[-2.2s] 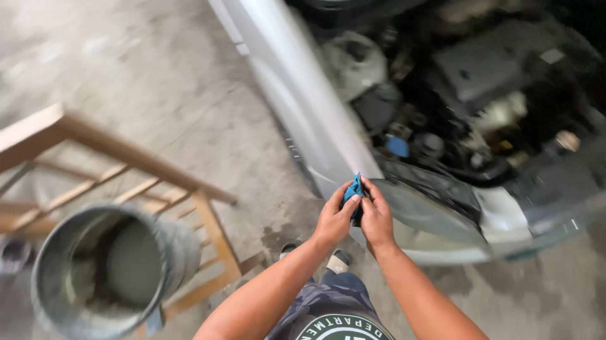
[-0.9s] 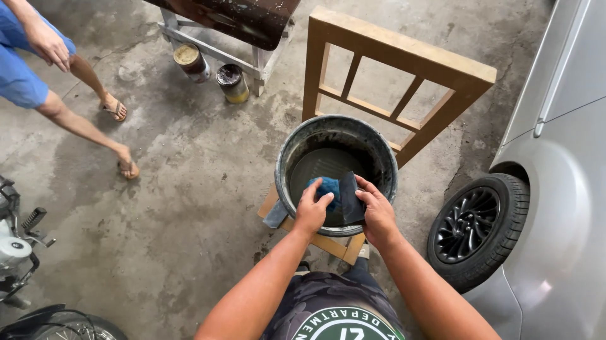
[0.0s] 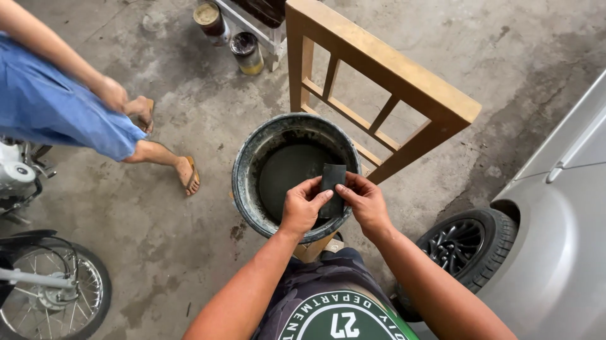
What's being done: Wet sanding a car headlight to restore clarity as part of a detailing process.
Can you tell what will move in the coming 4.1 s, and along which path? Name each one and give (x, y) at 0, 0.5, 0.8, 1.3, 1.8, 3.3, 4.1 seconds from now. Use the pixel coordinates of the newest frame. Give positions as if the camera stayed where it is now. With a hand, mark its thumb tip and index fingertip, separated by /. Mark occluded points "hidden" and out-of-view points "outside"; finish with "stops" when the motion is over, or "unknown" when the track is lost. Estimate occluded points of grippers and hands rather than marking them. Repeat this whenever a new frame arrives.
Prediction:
blue cloth: hidden hidden hidden hidden hidden (332, 152) (342, 175)
dark gray sandpaper piece: (332, 189) (335, 180) (330, 178) (325, 176) (317, 180) (311, 172) (312, 179)
left hand: (330, 192)/(329, 178) (330, 185)/(324, 174) (324, 182)/(318, 173) (320, 182)/(315, 175) (314, 181)/(314, 173) (319, 170)/(323, 168) (314, 178)/(316, 173)
right hand: (339, 186)/(338, 175) (341, 181)/(343, 173) (337, 181)/(343, 178) (330, 176)/(332, 165) (327, 177)/(326, 170) (319, 149)/(327, 154) (349, 165)/(353, 177)

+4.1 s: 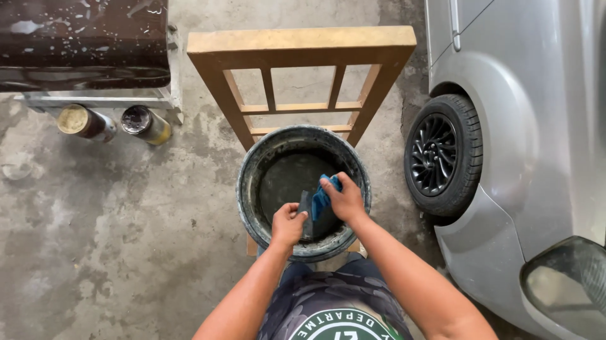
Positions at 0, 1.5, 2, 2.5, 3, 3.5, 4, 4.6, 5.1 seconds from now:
blue cloth: (325, 193) (319, 192) (354, 198) (479, 241) outside outside outside outside (598, 253)
dark gray sandpaper piece: (305, 214) (316, 227) (331, 221) (425, 248) (520, 284) (548, 243) (583, 200) (604, 202) (603, 201)
left hand: (306, 213)/(303, 207) (314, 214)/(312, 208) (331, 214)/(329, 208) (431, 237)/(428, 226) (529, 279)/(521, 269) (555, 239)/(548, 232) (590, 197)/(582, 192) outside/(604, 193) outside/(602, 192)
right hand: (323, 183)/(332, 186) (312, 179)/(322, 188) (348, 189)/(354, 189) (483, 248)/(487, 228) outside outside (590, 246)/outside outside (584, 281)/(581, 254)

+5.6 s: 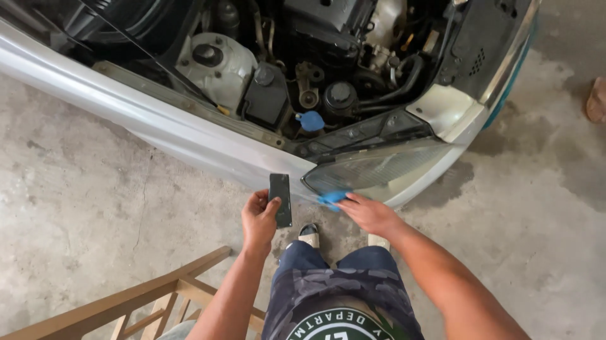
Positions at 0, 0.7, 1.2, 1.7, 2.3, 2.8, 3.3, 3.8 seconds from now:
blue cloth: (333, 199) (396, 157) (337, 172) (392, 164) (418, 145) (412, 165) (421, 147) (370, 168)
dark gray sandpaper piece: (280, 200) (282, 198) (312, 184) (320, 185) (338, 175) (338, 176) (341, 177) (341, 172)
left hand: (277, 199)/(274, 193) (278, 196)/(276, 191) (310, 183)/(307, 178) (318, 184)/(316, 177) (337, 174)/(332, 168) (337, 176)/(334, 170) (340, 177)/(337, 170) (340, 170)/(337, 164)
right hand: (358, 217)/(342, 204) (373, 180)/(381, 159) (334, 199)/(332, 181) (372, 177)/(394, 157) (417, 138)/(433, 139) (422, 157)/(420, 157) (410, 142)/(427, 143) (338, 195)/(348, 171)

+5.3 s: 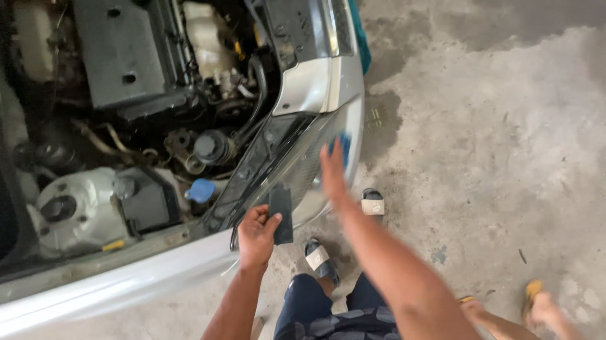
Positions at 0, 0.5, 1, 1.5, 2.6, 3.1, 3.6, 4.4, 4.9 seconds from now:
blue cloth: (341, 150) (321, 197) (340, 206) (315, 224) (292, 239) (281, 243) (286, 237) stops
dark gray sandpaper piece: (281, 215) (283, 244) (295, 253) (329, 291) (350, 288) (310, 257) (312, 257) (310, 261) (312, 249)
left hand: (278, 216)/(275, 207) (280, 244)/(274, 235) (292, 252)/(286, 243) (326, 292)/(319, 291) (355, 290)/(343, 292) (320, 246)/(303, 260) (324, 247)/(307, 258) (320, 250)/(303, 262) (323, 240)/(304, 251)
right hand: (324, 148)/(338, 138) (314, 201)/(328, 179) (345, 199)/(326, 178) (348, 236)/(321, 224) (312, 233)/(278, 229) (302, 236)/(280, 248) (298, 240)/(289, 232) (298, 233)/(282, 239) (298, 232)/(282, 237)

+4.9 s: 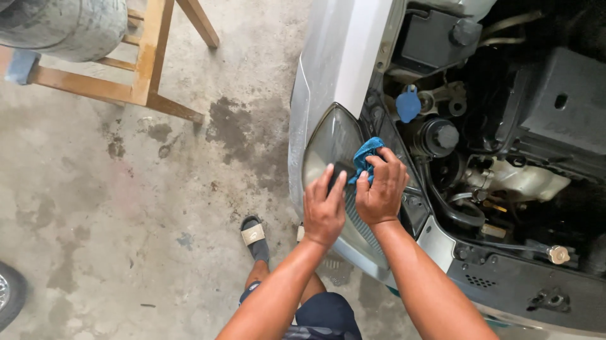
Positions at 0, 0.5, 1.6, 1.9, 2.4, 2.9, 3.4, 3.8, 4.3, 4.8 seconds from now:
dark gray sandpaper piece: (339, 178) (328, 155) (316, 160) (326, 135) (329, 140) (342, 165) (345, 152) (343, 141) (335, 118) (335, 152)
left hand: (341, 192)/(344, 171) (334, 164)/(331, 141) (321, 169)/(316, 149) (330, 146)/(323, 126) (334, 151)/(328, 128) (344, 176)/(341, 152) (353, 171)/(354, 150) (345, 165)/(351, 141) (342, 146)/(342, 120) (337, 168)/(338, 143)

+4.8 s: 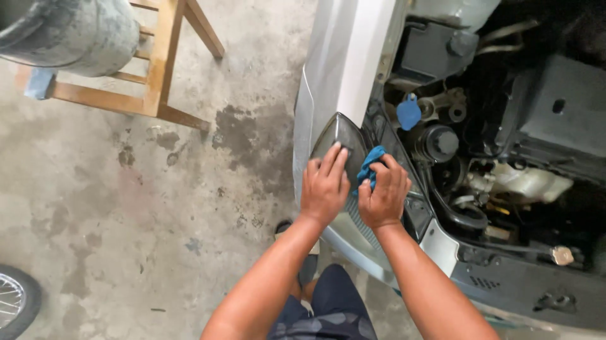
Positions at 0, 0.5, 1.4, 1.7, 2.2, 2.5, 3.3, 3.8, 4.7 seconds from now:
blue cloth: (370, 166) (368, 163) (369, 162) (368, 165) (367, 165) (370, 162) (369, 161) (368, 163) (334, 137)
dark gray sandpaper piece: (341, 156) (341, 175) (338, 145) (346, 174) (345, 142) (340, 155) (337, 140) (335, 139) (278, 220)
left hand: (343, 172)/(344, 147) (342, 188)/(347, 165) (344, 163)/(347, 139) (347, 189)/(354, 165) (347, 168)/(352, 142) (346, 174)/(349, 151) (336, 165)/(342, 141) (340, 159)/(340, 131) (279, 226)/(273, 209)
right hand: (364, 177)/(372, 160) (364, 178)/(372, 162) (363, 179)/(371, 163) (364, 178)/(371, 162) (363, 180)/(371, 163) (363, 179)/(371, 163) (362, 179)/(370, 162) (361, 182)/(370, 165) (310, 166)/(309, 142)

